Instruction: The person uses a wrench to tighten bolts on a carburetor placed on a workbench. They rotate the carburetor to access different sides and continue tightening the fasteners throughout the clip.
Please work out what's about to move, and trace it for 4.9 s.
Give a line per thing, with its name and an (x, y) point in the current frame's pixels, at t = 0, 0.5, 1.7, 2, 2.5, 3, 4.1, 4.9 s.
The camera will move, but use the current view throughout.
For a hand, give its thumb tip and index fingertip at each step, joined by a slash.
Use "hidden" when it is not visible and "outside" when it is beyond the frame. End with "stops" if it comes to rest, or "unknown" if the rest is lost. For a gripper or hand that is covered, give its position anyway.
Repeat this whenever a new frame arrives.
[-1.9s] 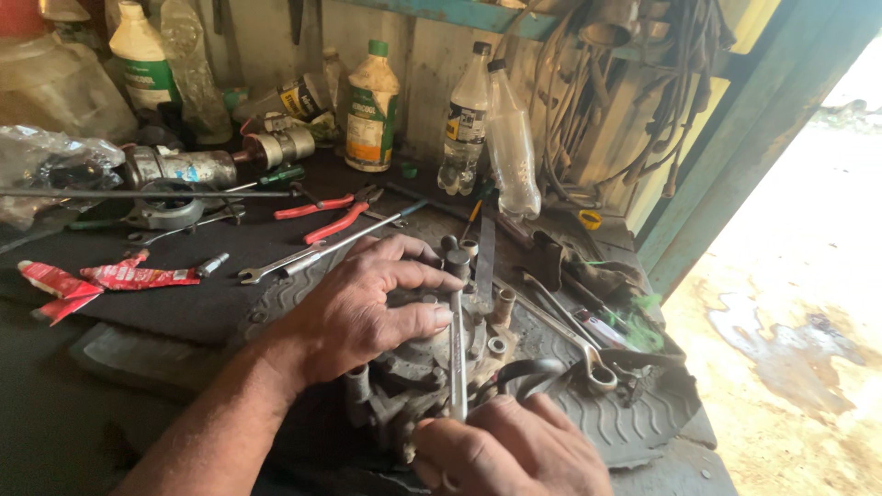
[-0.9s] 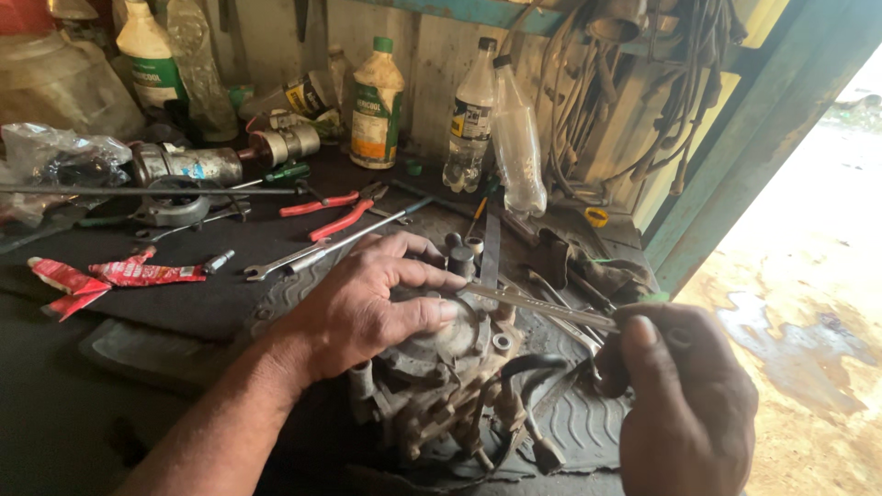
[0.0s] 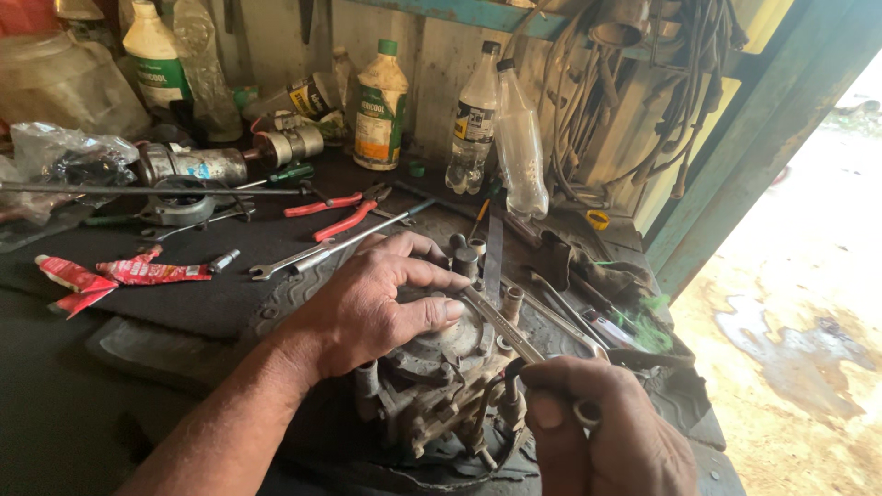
grey metal carburetor: (438, 364) (439, 364) (449, 368) (452, 375) (459, 375) (458, 375) (449, 352) (455, 356)
silver combination wrench: (518, 343) (508, 349) (612, 313) (600, 309) (575, 297) (578, 296) (584, 305) (579, 313)
left hand: (460, 313)/(464, 286) (459, 312)/(464, 287) (455, 329)/(472, 281) (456, 337)/(483, 305) (462, 336)/(482, 314) (465, 331)/(477, 312) (477, 424)/(465, 296) (462, 408)/(470, 307)
right hand: (543, 388)/(543, 375) (522, 392)/(525, 381) (711, 311)/(685, 283) (672, 320)/(656, 315) (631, 284)/(636, 259) (652, 292)/(657, 265) (656, 301)/(671, 282) (638, 298)/(629, 277)

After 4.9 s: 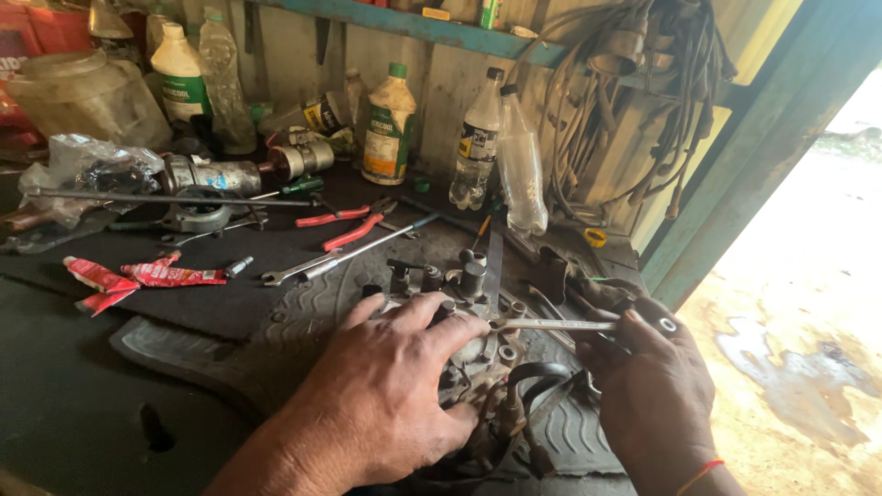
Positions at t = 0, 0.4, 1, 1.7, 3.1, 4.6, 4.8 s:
grey metal carburetor: (462, 361) (460, 357) (457, 365) (453, 369) (464, 369) (451, 340) (453, 339)
silver combination wrench: (579, 325) (582, 318) (571, 317) (552, 309) (581, 334) (600, 324) (604, 318)
left hand: (468, 410)/(476, 315) (469, 406)/(482, 305) (471, 410)/(481, 330) (480, 437)/(475, 326) (499, 419)/(488, 328) (453, 387)/(449, 254) (469, 408)/(445, 271)
right hand: (635, 312)/(627, 292) (637, 310)/(638, 293) (624, 289)/(618, 266) (595, 273)/(587, 251) (636, 320)/(638, 305) (660, 320)/(676, 306) (665, 319)/(678, 310)

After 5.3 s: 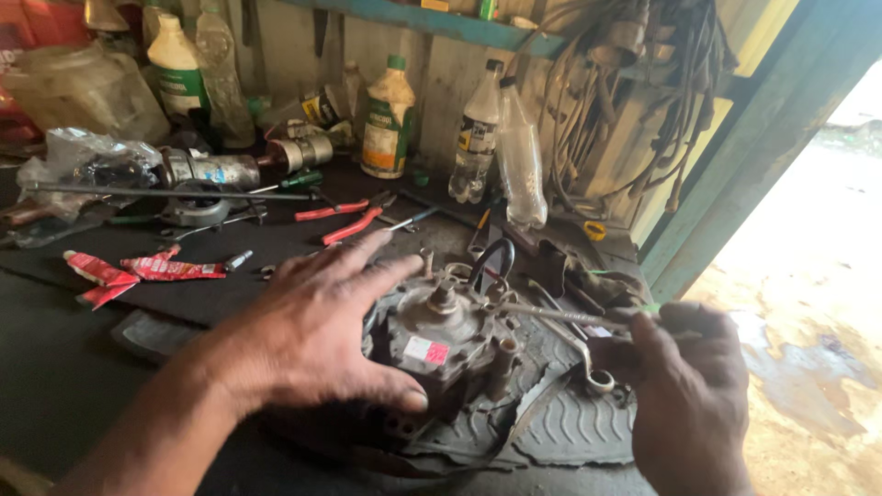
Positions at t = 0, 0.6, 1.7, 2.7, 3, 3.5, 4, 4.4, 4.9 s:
silver combination wrench: (593, 321) (588, 329) (585, 331) (579, 323) (585, 331) (580, 331) (591, 324) (588, 346) (595, 362)
left hand: (423, 410)/(421, 257) (452, 401)/(411, 259) (439, 406)/(419, 298) (440, 403)/(404, 310) (441, 401)/(400, 313) (442, 401)/(403, 315) (448, 403)/(405, 318) (457, 391)/(402, 317) (435, 445)/(401, 293)
right hand: (650, 319)/(663, 311) (648, 336)/(667, 338) (653, 314)/(651, 300) (627, 314)/(632, 297) (634, 322)/(644, 311) (627, 323)/(628, 322) (654, 316)/(663, 295) (644, 340)/(668, 322) (648, 361)/(669, 348)

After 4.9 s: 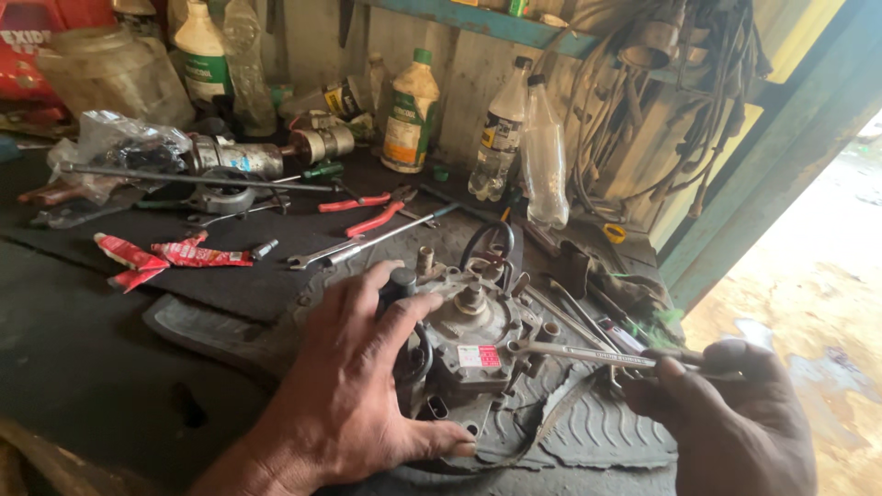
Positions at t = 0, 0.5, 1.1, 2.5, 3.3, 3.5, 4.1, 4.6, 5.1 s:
grey metal carburetor: (466, 340) (473, 337) (473, 335) (475, 340) stops
silver combination wrench: (620, 360) (621, 357) (620, 373) (616, 363) (618, 362) (620, 374) (630, 368) (579, 360) (575, 357)
left hand: (465, 437)/(432, 283) (494, 390)/(430, 302) (495, 385)/(429, 305) (488, 438)/(443, 288) (500, 389)/(438, 297) (500, 391)/(438, 295) (508, 410)/(443, 292) (495, 426)/(441, 285) (500, 396)/(437, 295)
right hand: (676, 361)/(698, 348) (681, 367)/(715, 356) (679, 393)/(717, 395) (695, 361)/(698, 349) (682, 365)/(701, 354) (676, 373)/(708, 364) (706, 385)/(723, 382) (651, 350)/(650, 343) (639, 343)/(644, 339)

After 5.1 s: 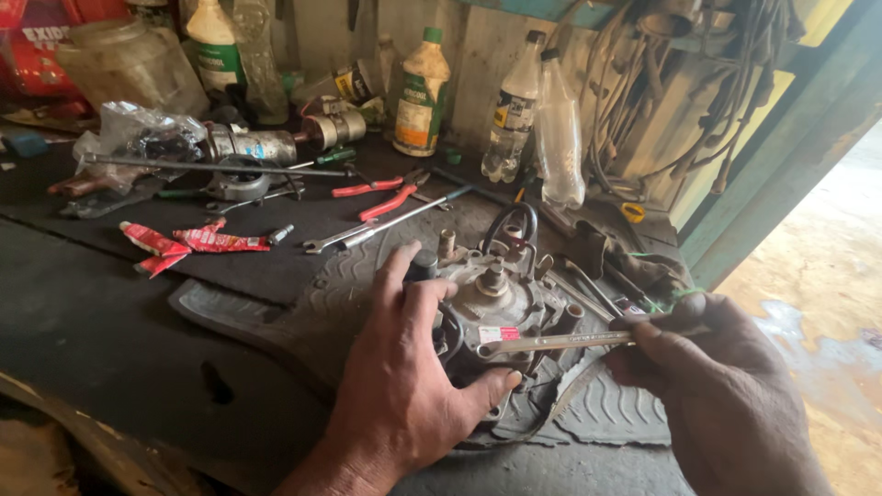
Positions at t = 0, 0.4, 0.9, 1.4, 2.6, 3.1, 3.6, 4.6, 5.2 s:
grey metal carburetor: (488, 322) (493, 326) (496, 329) (495, 329) (500, 328) (506, 327) (505, 329) stops
silver combination wrench: (590, 340) (595, 360) (608, 340) (577, 325) (587, 331) (564, 301) (563, 317) (608, 260) hidden
left hand: (511, 379)/(445, 278) (514, 380)/(448, 286) (511, 386)/(456, 276) (507, 384)/(456, 288) (512, 387)/(456, 271) (515, 385)/(461, 289) (521, 386)/(457, 288) (509, 383)/(456, 270) (503, 379)/(457, 262)
right hand: (657, 326)/(662, 322) (660, 357)/(678, 356) (684, 358)/(696, 353) (640, 312)/(651, 312) (667, 355)/(678, 358) (619, 288)/(631, 287) (619, 319)/(640, 323) (649, 267)/(654, 251) (598, 289)/(582, 273)

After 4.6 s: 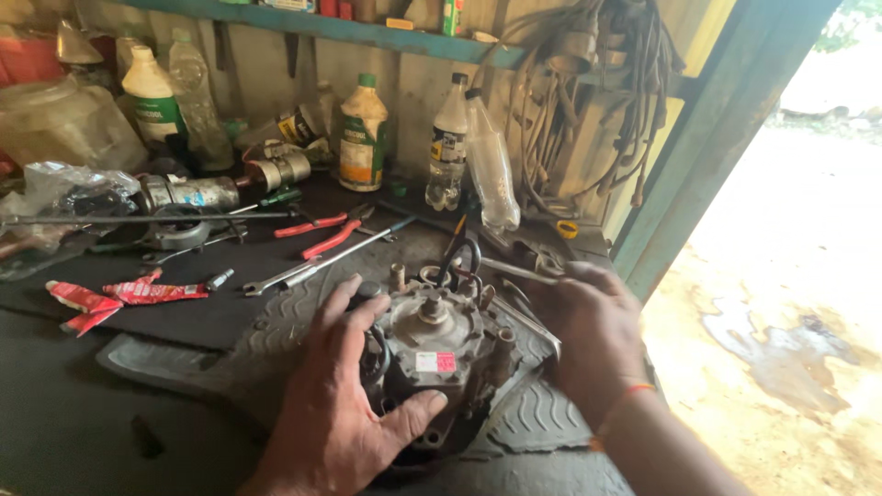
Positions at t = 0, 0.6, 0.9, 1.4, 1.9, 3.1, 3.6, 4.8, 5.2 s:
grey metal carburetor: (431, 351) (433, 356) (432, 353) (426, 348) (394, 284) (392, 304) (430, 306) (418, 263) (419, 270)
silver combination wrench: (531, 276) hidden hidden hidden hidden hidden hidden (594, 256) (594, 282)
left hand: (435, 401)/(378, 298) (422, 398)/(377, 290) (423, 385)/(377, 279) (382, 330)/(361, 275) (332, 234)/(353, 245) (312, 233)/(351, 247) (321, 235)/(362, 256) (380, 203)/(392, 233) (378, 211)/(394, 229)
right hand: (565, 279)/(569, 263) (522, 303)/(509, 289) (516, 307)/(498, 294) (516, 309)/(500, 291) (492, 329)/(489, 288) (464, 333)/(480, 301) (514, 285)/(523, 280) (568, 296)/(554, 279) (557, 290)/(545, 269)

